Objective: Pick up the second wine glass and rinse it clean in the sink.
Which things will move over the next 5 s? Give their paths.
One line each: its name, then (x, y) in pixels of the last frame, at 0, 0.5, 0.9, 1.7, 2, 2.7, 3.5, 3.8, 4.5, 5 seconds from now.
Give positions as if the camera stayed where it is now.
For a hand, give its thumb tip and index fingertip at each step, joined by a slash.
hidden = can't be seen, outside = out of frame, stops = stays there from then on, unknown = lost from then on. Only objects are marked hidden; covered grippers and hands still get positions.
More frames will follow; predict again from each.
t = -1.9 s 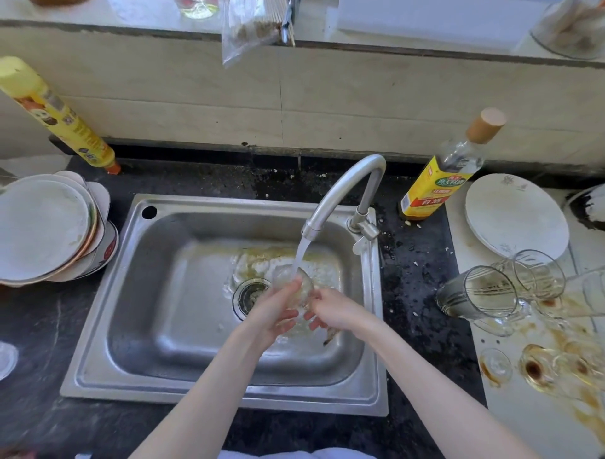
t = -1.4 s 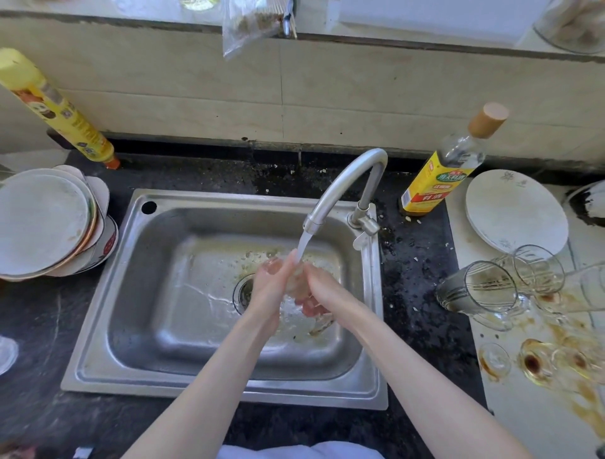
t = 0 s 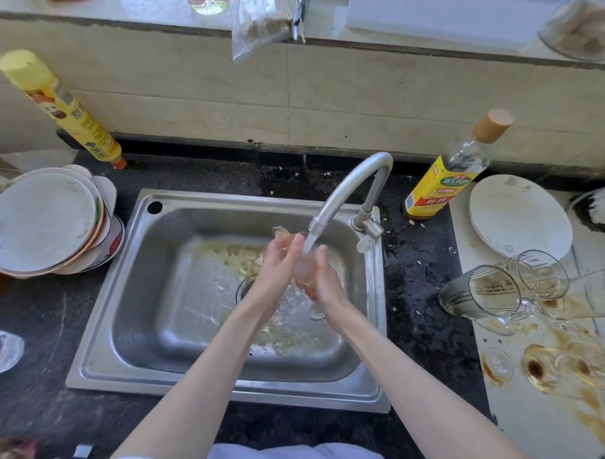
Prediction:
small clear wine glass: (303, 268) (298, 287) (303, 299) (302, 279) (309, 286) (306, 286) (303, 279) (313, 282) (309, 275) (309, 278)
left hand: (303, 235)/(298, 234) (297, 254)/(307, 277) (296, 284)/(300, 288) (287, 271)/(282, 259) (307, 308)/(322, 308) (309, 291)/(303, 282) (309, 287)/(294, 283) (307, 299)/(314, 299) (306, 300)/(319, 300) (299, 297)/(312, 299)
right hand: (324, 245)/(289, 264) (298, 275)/(291, 292) (301, 288)/(293, 306) (308, 266)/(294, 270) (319, 254)/(300, 291) (295, 260)/(286, 277) (304, 254)/(288, 267) (322, 251)/(296, 284) (316, 242)/(293, 275) (315, 243)/(289, 280)

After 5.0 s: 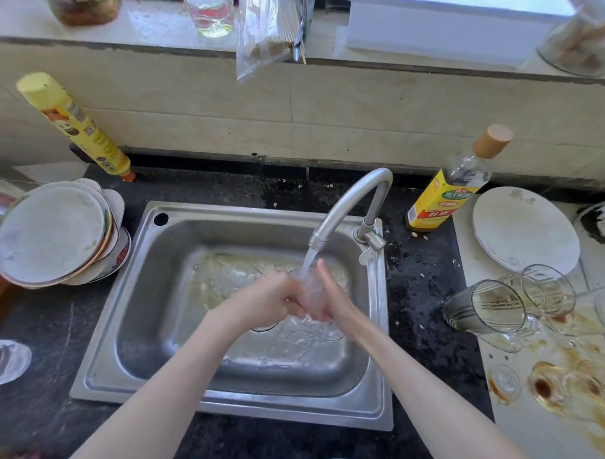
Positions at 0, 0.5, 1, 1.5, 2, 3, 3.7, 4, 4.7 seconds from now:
small clear wine glass: (310, 292) (308, 296) (310, 290) (308, 287) (303, 285) (301, 281) (299, 281) (314, 265) (290, 269)
left hand: (300, 310)/(313, 313) (303, 305)/(301, 301) (306, 301)/(304, 290) (306, 309)/(321, 308) (314, 293)/(303, 257) (310, 248)/(313, 259) (300, 243)/(306, 255) (310, 259)/(316, 259) (292, 238)/(309, 264)
right hand: (316, 257)/(290, 293) (313, 266)/(288, 283) (312, 265)/(299, 279) (317, 258)/(289, 281) (323, 258)/(284, 271) (316, 259)/(287, 294) (289, 266)/(283, 281) (334, 245)/(307, 285) (293, 277)/(289, 292)

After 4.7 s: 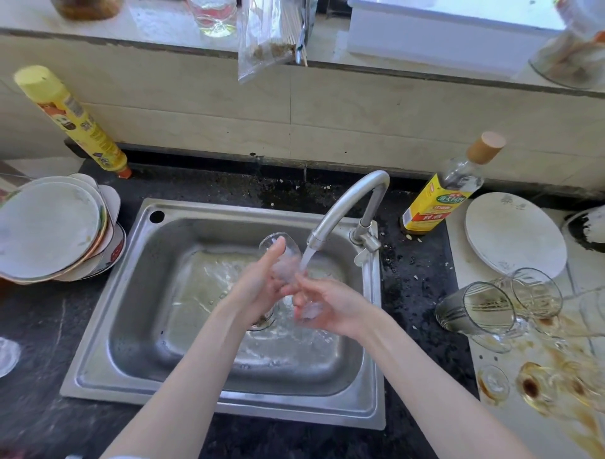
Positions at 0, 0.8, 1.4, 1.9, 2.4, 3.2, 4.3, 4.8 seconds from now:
small clear wine glass: (287, 268) (280, 267) (304, 276) (301, 280) (301, 286) (306, 266) (316, 284) (316, 294)
metal faucet handle: (364, 255) (364, 255) (364, 255) (364, 255) (364, 255) (373, 241) stops
left hand: (289, 237)/(305, 264) (276, 246)/(274, 252) (321, 290)/(305, 252) (315, 297)/(299, 260) (316, 301)/(302, 266) (322, 282)/(309, 247) (317, 307)/(298, 271) (312, 328)/(292, 289)
right hand: (290, 276)/(286, 290) (313, 287)/(311, 285) (336, 291)/(323, 293) (354, 268)/(348, 265) (354, 266)/(348, 265) (385, 240)/(371, 241) (340, 269)/(338, 272) (318, 284)/(314, 283)

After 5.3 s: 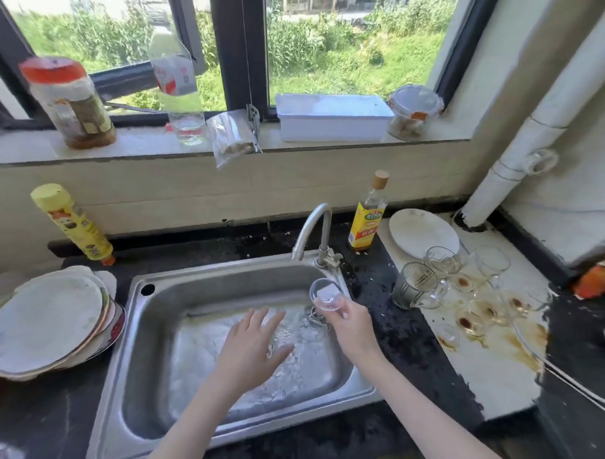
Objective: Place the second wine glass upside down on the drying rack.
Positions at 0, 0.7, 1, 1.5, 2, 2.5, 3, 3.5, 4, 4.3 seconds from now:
small clear wine glass: (323, 305) outside hidden hidden hidden hidden hidden hidden hidden hidden
left hand: (293, 347)/(283, 305) outside unknown
right hand: (316, 302)/(318, 314) outside unknown

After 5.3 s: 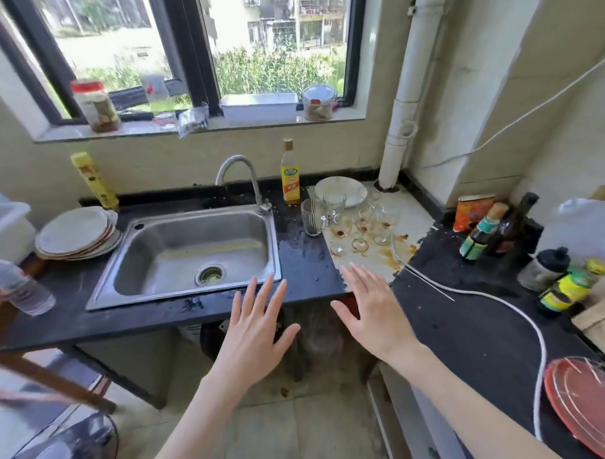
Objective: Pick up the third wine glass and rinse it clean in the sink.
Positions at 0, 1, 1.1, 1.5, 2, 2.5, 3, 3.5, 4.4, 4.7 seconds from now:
small clear wine glass: (339, 233) (341, 232) (339, 230) (285, 219) (232, 230) (227, 233) (226, 235) (226, 244) (224, 227) (228, 230)
left hand: (299, 323)/(284, 277) (304, 222)/(297, 214) (306, 225)/(297, 211) (294, 220)/(279, 201) (236, 223)/(227, 212) (227, 225)/(221, 216) (227, 226)/(220, 217) (224, 226)/(224, 235) (221, 200)/(227, 218) (225, 206)/(226, 216)
right hand: (330, 299)/(342, 263) (332, 226)/(349, 212) (330, 226)/(342, 214) (283, 208)/(286, 197) (233, 207)/(239, 204) (259, 202)/(266, 195) (255, 222)/(258, 211) (240, 222)/(244, 226) (224, 210)/(214, 223) (232, 212)/(220, 223)

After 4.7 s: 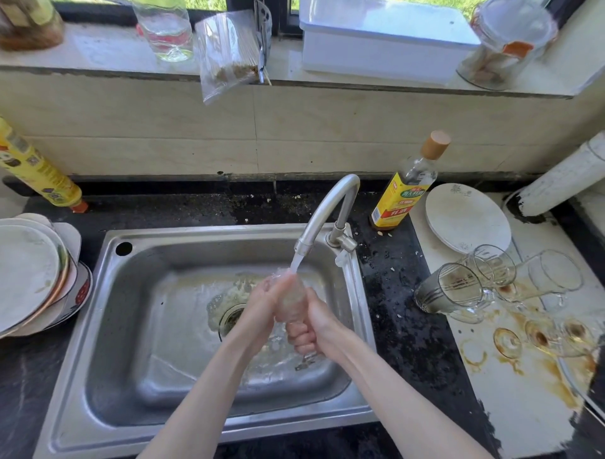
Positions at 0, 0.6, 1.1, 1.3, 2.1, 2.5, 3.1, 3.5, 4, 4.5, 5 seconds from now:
small clear wine glass: (292, 303) (294, 299) (288, 293) (300, 292) (298, 289) (303, 296) (300, 295) (305, 299) (304, 298) (297, 298) (294, 295)
left hand: (298, 274)/(295, 283) (289, 255)/(295, 269) (267, 253)/(283, 256) (283, 266)/(295, 262) (289, 305)/(299, 304) (295, 308)/(305, 307) (301, 305)/(293, 303) (300, 313)/(306, 311) (303, 308)/(296, 307) (299, 307)/(287, 303) (297, 308)/(284, 300)
right hand: (306, 279)/(291, 315) (301, 269)/(273, 300) (290, 272)/(267, 285) (315, 264)/(293, 303) (303, 262)/(292, 287) (308, 262)/(293, 298) (300, 269)/(289, 298) (309, 268)/(289, 297) (304, 267)/(284, 298) (294, 276)/(280, 288) (290, 283)/(282, 286)

